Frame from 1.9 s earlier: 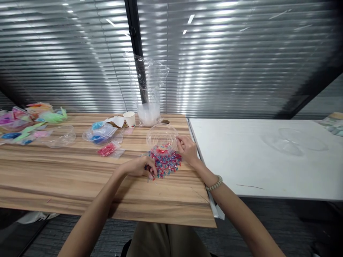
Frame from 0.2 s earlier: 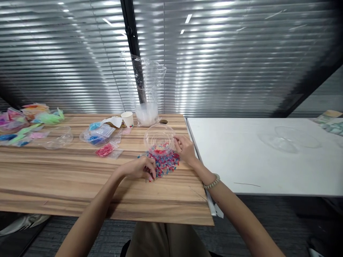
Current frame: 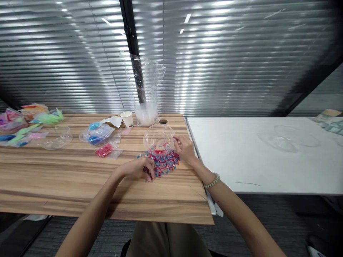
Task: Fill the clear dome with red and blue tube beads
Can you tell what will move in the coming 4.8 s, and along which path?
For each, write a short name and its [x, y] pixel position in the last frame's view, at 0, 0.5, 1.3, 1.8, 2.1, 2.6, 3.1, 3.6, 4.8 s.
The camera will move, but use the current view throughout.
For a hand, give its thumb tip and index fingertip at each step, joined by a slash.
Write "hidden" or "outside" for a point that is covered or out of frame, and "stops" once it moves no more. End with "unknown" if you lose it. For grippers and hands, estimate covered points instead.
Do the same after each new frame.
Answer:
red tube bead: [150, 180] [150, 180] [153, 179] [155, 175] [156, 160] [153, 150] [144, 140] [143, 138] [137, 135]
left hand: [153, 182]/[155, 182] [148, 180]/[153, 182] [152, 179]/[154, 182] [154, 174]/[153, 176] [155, 159]/[154, 162] [154, 153]/[154, 151] [143, 141]/[143, 139] [141, 142]/[139, 138] [136, 138]/[136, 134]

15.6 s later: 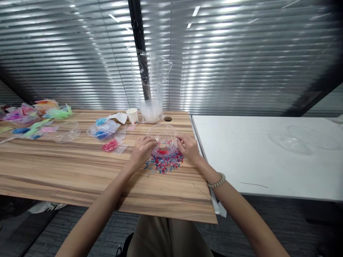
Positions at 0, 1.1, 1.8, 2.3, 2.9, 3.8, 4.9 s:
left hand: [156, 145]/[159, 145] [156, 164]/[158, 163] [155, 164]/[157, 163] [155, 164]/[158, 163] [155, 162]/[155, 163] [155, 164]/[156, 165] [153, 162]/[155, 165]

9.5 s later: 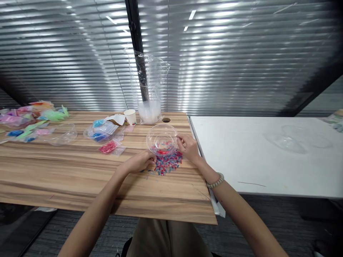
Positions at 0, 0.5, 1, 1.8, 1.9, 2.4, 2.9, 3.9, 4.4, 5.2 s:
red tube bead: hidden hidden hidden hidden hidden [144, 140] [147, 139] [156, 146] stops
left hand: [152, 161]/[153, 165] [153, 157]/[155, 160] [154, 159]/[155, 162] [152, 156]/[154, 159] [151, 155]/[154, 157] [143, 141]/[143, 142] [145, 140]/[146, 141] [153, 146]/[155, 147] [154, 147]/[156, 149] [155, 149]/[157, 149]

